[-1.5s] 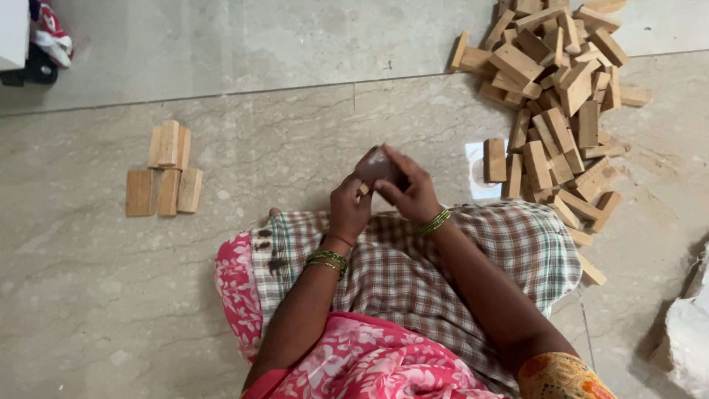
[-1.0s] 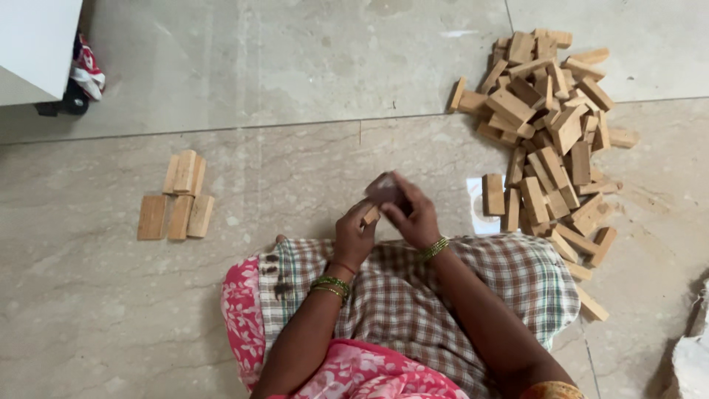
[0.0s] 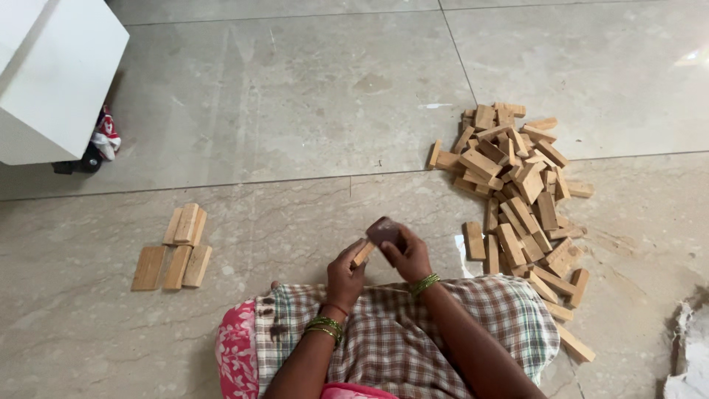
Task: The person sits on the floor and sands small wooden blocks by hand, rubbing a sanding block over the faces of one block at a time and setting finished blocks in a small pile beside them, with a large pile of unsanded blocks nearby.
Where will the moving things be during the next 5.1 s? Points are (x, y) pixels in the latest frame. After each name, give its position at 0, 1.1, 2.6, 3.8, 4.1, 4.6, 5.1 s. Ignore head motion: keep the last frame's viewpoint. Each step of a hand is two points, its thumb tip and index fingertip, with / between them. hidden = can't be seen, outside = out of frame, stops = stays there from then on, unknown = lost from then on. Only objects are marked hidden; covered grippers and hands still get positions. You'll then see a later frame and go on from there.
dark brown sanding block: (383, 232) (398, 237) (372, 250) stops
left hand: (364, 259)/(364, 240) (358, 255)/(354, 239) (364, 263)/(359, 250) (364, 262)/(363, 250) (362, 260)/(359, 247) (370, 267)/(369, 254) (367, 261)/(359, 255)
right hand: (382, 242)/(387, 223) (396, 234)/(396, 231) (394, 270)/(367, 233) (393, 268)/(365, 234) (393, 267)/(365, 233) (394, 267)/(366, 235) (386, 272)/(368, 233)

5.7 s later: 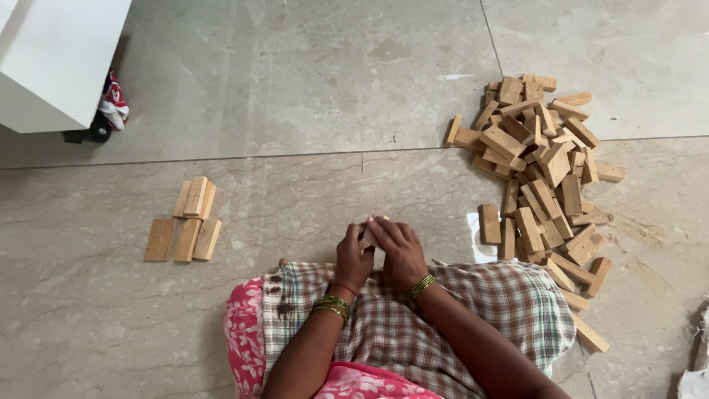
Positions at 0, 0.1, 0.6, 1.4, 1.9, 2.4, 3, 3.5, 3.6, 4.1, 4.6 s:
dark brown sanding block: (371, 235) (380, 227) (385, 224) (386, 223) (389, 221) (384, 226) (373, 238) (379, 227) (389, 220) (390, 220) (407, 220)
small wooden block: (364, 241) (370, 238) (376, 236) (375, 235) (376, 235) (374, 236) (376, 231) (372, 238) (375, 235) (376, 233) (379, 230)
right hand: (389, 250)/(372, 219) (396, 246)/(382, 212) (400, 241)/(385, 209) (400, 241)/(386, 207) (404, 240)/(390, 205) (399, 241)/(385, 208) (387, 249)/(375, 218) (394, 243)/(382, 210) (402, 239)/(393, 204) (403, 237)/(392, 204) (407, 219)/(401, 213)

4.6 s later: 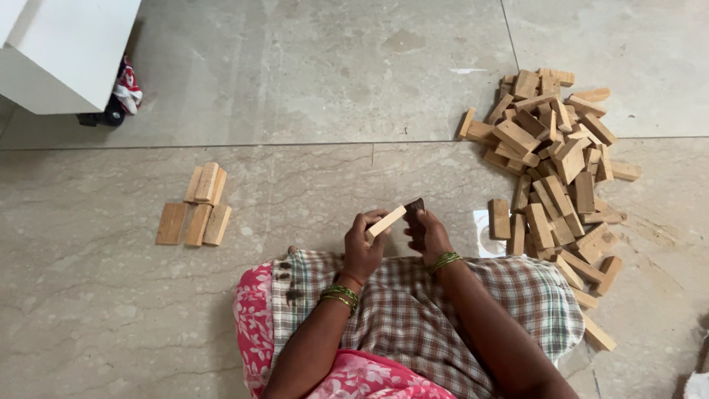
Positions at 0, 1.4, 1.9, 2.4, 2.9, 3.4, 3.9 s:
dark brown sanding block: (414, 213) (385, 222) (392, 218) (389, 219) stops
right hand: (414, 212)/(409, 206) (390, 234)/(384, 207) (394, 229)/(390, 203) (394, 231)/(389, 205) stops

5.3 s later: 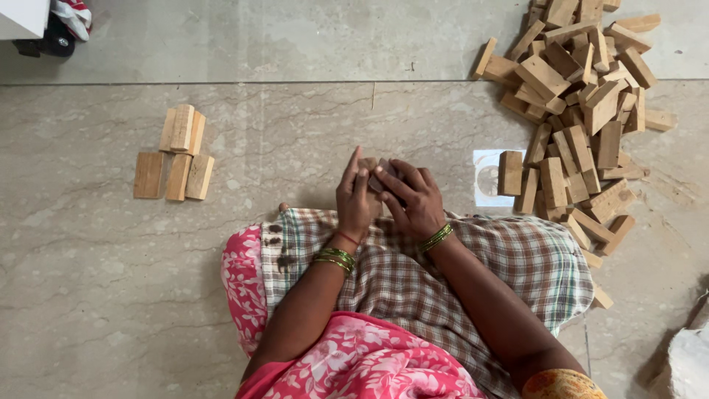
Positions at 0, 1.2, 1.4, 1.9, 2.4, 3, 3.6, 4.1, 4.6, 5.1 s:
dark brown sanding block: (382, 177) (375, 190) (374, 190) (377, 187) (383, 181) (382, 185) (373, 207) (416, 171) (413, 165) (373, 193)
small wooden block: (370, 172) (361, 177) (369, 178) (369, 195) (371, 195) (377, 200) (363, 181) (370, 179) (391, 184) (377, 170)
left hand: (362, 170)/(357, 148) (346, 167)/(362, 155) (357, 167)/(376, 165) (360, 168)/(382, 165) (363, 167)/(388, 168) (362, 166)/(378, 163) (347, 165)/(361, 161) (347, 164)/(352, 161) (384, 191)/(389, 166) (356, 173)/(371, 151)
right hand: (383, 196)/(379, 172) (382, 205)/(373, 181) (379, 208)/(371, 183) (379, 206)/(372, 182) (383, 201)/(377, 176) (383, 202)/(376, 178) (380, 218)/(368, 197) (434, 161)/(415, 147) (408, 170)/(414, 141) (370, 214)/(366, 179)

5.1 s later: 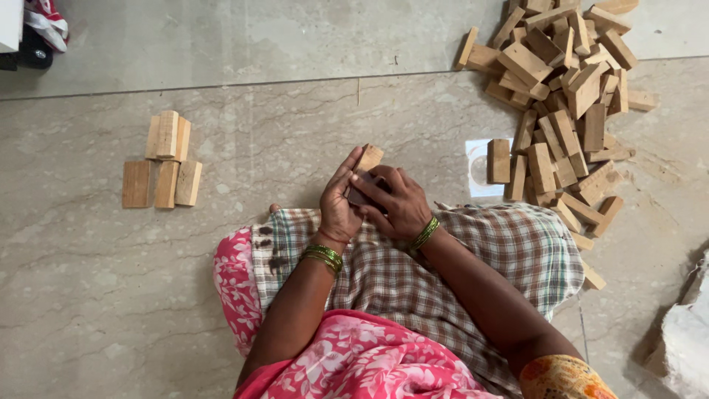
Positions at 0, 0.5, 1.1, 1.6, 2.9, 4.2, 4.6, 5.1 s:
dark brown sanding block: (363, 190) (361, 195) (371, 177) (378, 166) (359, 184) (363, 190) (385, 170) (358, 195)
small wooden block: (367, 166) (362, 166) (368, 165) (365, 183) (354, 162) (361, 169) (365, 192) (352, 164)
left hand: (346, 170)/(360, 148) (346, 169)/(354, 146) (352, 172)/(362, 146) (356, 171)/(370, 150) (343, 165)/(343, 142) (348, 163)/(360, 146) (369, 176)/(377, 159) (339, 162)/(354, 145)
right hand: (362, 210)/(356, 176) (365, 208)/(357, 181) (369, 193)/(366, 166) (375, 179)/(376, 150) (365, 199)/(363, 170) (365, 204)/(361, 176) (380, 180)/(384, 147) (361, 209)/(355, 181)

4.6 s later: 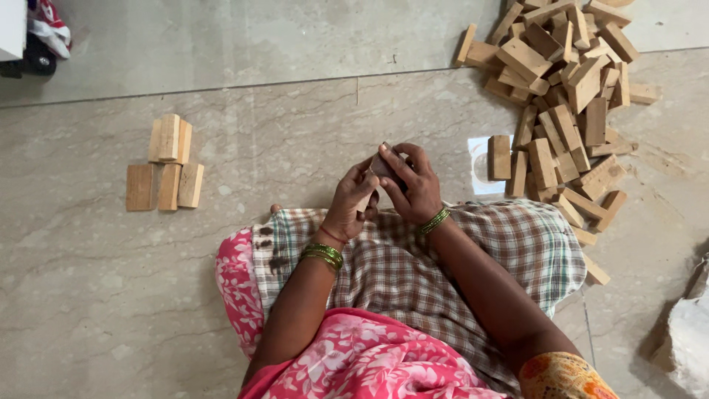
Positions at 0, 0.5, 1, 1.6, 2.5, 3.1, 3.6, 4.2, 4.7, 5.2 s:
dark brown sanding block: (387, 168) (359, 194) (370, 181) (383, 167) (514, 90) (605, 90) (606, 89) (513, 106) (377, 191) (376, 178)
small wooden block: (367, 191) (353, 164) (361, 175) (369, 179) (316, 172) (221, 199) (216, 190) (205, 185) stops
wide wooden block: hidden hidden hidden hidden hidden hidden (614, 71) (509, 76) (366, 154) (368, 161)
left hand: (370, 175)/(378, 158) (340, 162)/(355, 145) (348, 163)/(366, 147) (354, 164)/(369, 145) (309, 165)/(318, 158) (227, 208)/(211, 192) (225, 200)/(207, 183) (323, 139)/(320, 118) (342, 151)/(375, 140) (350, 164)/(367, 145)
right hand: (381, 178)/(385, 146) (363, 208)/(357, 180) (368, 197)/(364, 169) (379, 181)/(378, 154) (499, 106)/(520, 83) (574, 101)/(602, 67) (575, 100)/(603, 73) (489, 121)/(506, 110) (362, 213)/(361, 167) (363, 195)/(369, 158)

